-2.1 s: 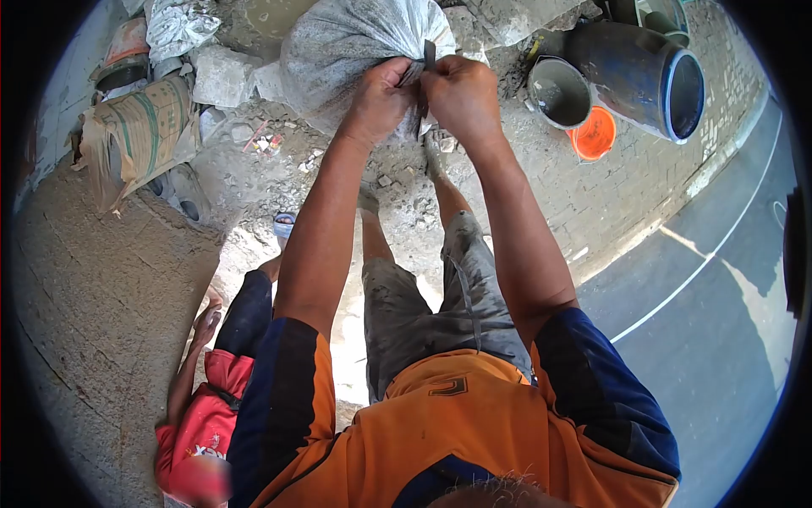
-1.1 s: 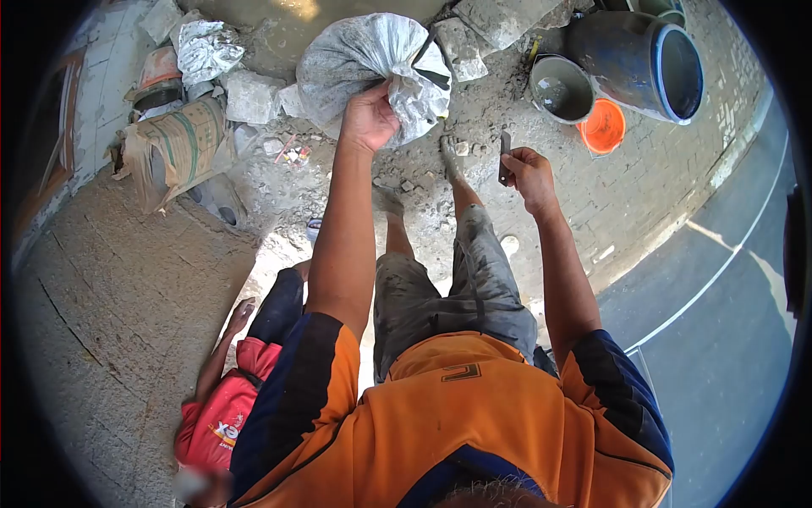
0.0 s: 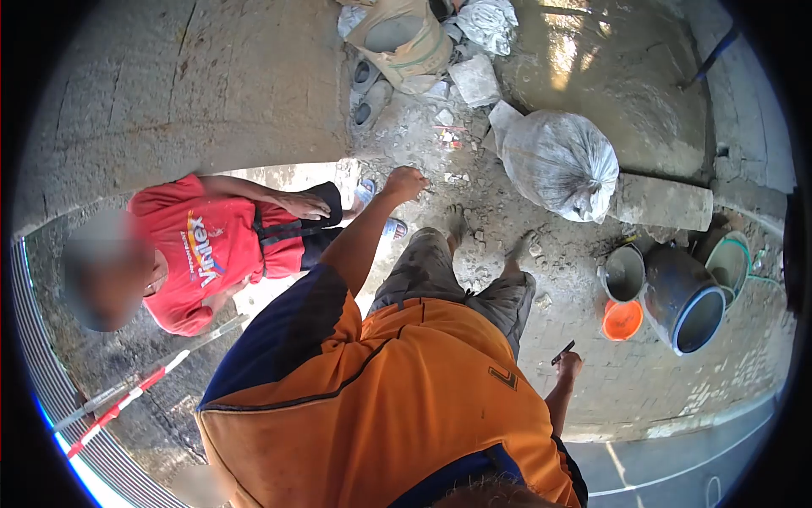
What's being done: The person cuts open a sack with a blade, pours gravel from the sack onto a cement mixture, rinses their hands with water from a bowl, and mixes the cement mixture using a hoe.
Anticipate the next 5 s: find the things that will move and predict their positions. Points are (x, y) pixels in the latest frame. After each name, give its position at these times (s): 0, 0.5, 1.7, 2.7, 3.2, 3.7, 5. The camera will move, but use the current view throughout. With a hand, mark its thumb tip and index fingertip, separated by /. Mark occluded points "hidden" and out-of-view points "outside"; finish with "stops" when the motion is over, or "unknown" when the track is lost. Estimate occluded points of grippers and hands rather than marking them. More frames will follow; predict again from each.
small dark blade: (563, 352) (574, 320) hidden hidden hidden hidden hidden
left hand: (427, 183)/(418, 186) (364, 145)/(348, 145) (353, 189)/(351, 194) (369, 156)/(356, 147) (400, 155)/(385, 141) (392, 155)/(382, 153) (568, 178)/(570, 164)
right hand: (562, 348)/(562, 353) (576, 319)/(577, 322) (556, 325)/(561, 329) (538, 335)/(546, 330) (560, 286)/(568, 277) (558, 306)/(564, 301) (610, 202)/(607, 193)

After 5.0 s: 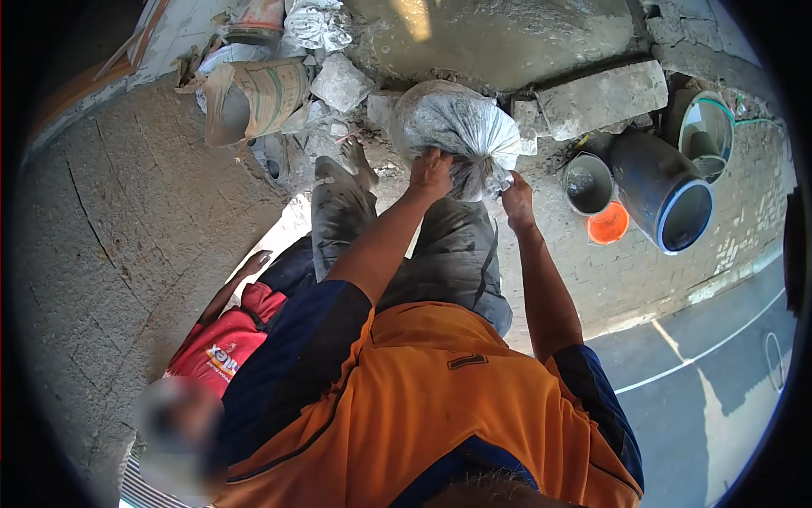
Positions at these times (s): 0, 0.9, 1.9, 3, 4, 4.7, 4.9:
white woven sack: (457, 136) (453, 134) (449, 133) (404, 113) (410, 121) stops
left hand: (451, 176)/(447, 159) (438, 168)/(430, 166) (420, 168)/(417, 160) (349, 108)/(352, 101) (338, 134)/(340, 125) (346, 128)/(347, 121) (344, 125)/(345, 115)
right hand: (504, 183)/(500, 170) (460, 180)/(471, 162) (475, 173)/(485, 175) (352, 136)/(360, 142) (396, 129)/(423, 138) (441, 116)/(435, 115) (444, 136)/(444, 133)

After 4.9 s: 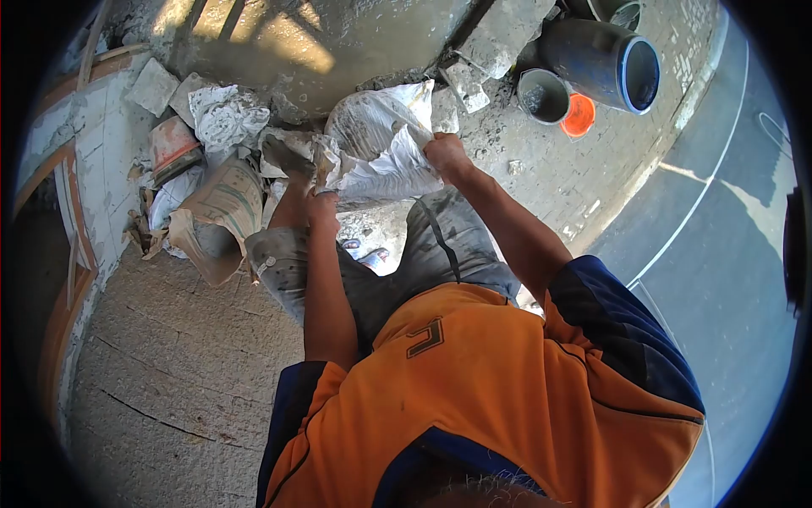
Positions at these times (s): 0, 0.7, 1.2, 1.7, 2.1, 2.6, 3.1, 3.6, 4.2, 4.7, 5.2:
white woven sack: (378, 142) (397, 167) (368, 113) (366, 109) (368, 98) (366, 92) (365, 101) (368, 106) (363, 86) (348, 51) (285, 27)
left hand: (335, 195)/(327, 185) (337, 197)/(336, 182) (314, 122)/(310, 112) (317, 107)/(314, 101) (326, 76)/(319, 72) (329, 70)/(322, 70) (334, 151)/(333, 161) (333, 158)/(348, 157) (335, 137)/(345, 138) (289, 69)/(301, 71) (234, 59)/(241, 57)
right hand: (428, 150)/(423, 146) (459, 171)/(451, 162) (419, 86)/(415, 82) (428, 89)/(425, 98) (424, 108)/(428, 118) (426, 106)/(427, 113) (435, 120)/(426, 129) (433, 117)/(418, 122) (429, 113)/(419, 113) (419, 28)/(423, 35) outside

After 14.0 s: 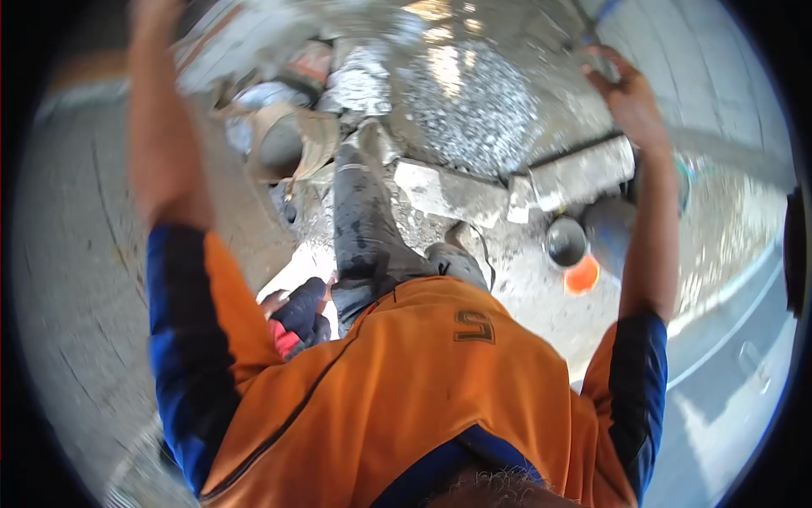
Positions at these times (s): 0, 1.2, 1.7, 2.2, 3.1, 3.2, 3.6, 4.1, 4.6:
orange plastic bowl: (581, 274) (581, 274) (581, 274) (581, 274) (615, 317) (631, 328) (668, 295) (651, 256) (651, 256)

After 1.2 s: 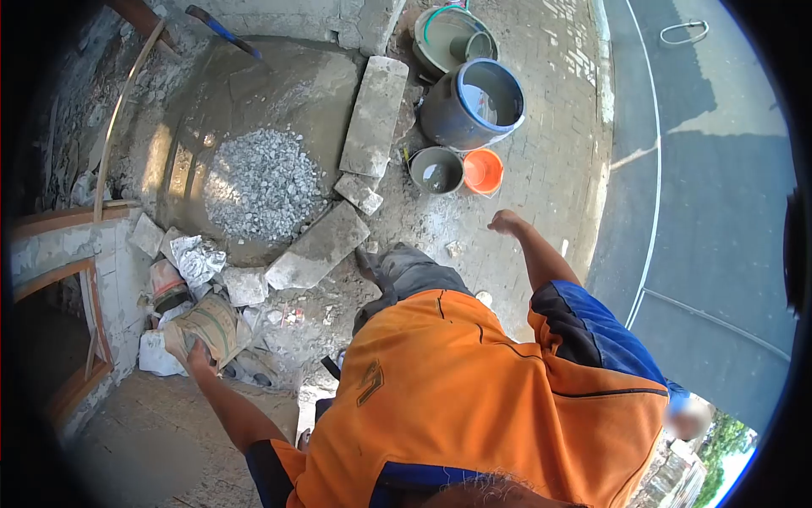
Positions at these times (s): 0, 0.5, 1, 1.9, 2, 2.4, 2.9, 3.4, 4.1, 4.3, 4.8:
orange plastic bowl: (482, 170) (482, 170) (482, 170) (536, 159) (554, 148) (532, 87) (487, 88) (490, 88) (509, 87) (474, 101) (374, 138)
left hand: (197, 335)/(199, 342) (345, 319)/(344, 322) (436, 386)/(435, 392) (498, 349)/(496, 358) (503, 340)/(500, 349) (475, 290)/(470, 298) (506, 315)/(503, 326) (497, 213)/(488, 221) (513, 117)/(502, 109) (486, 132)/(474, 127) (394, 159)/(383, 159)
right hand: (487, 227)/(494, 225) (512, 226)/(514, 222) (522, 201)/(528, 192) (552, 166)/(551, 168) (571, 156)/(570, 157) (556, 88)/(555, 91) (492, 76)/(492, 78) (506, 86)/(504, 87) (533, 72)/(525, 69) (477, 93)/(473, 93) (339, 126)/(341, 133)

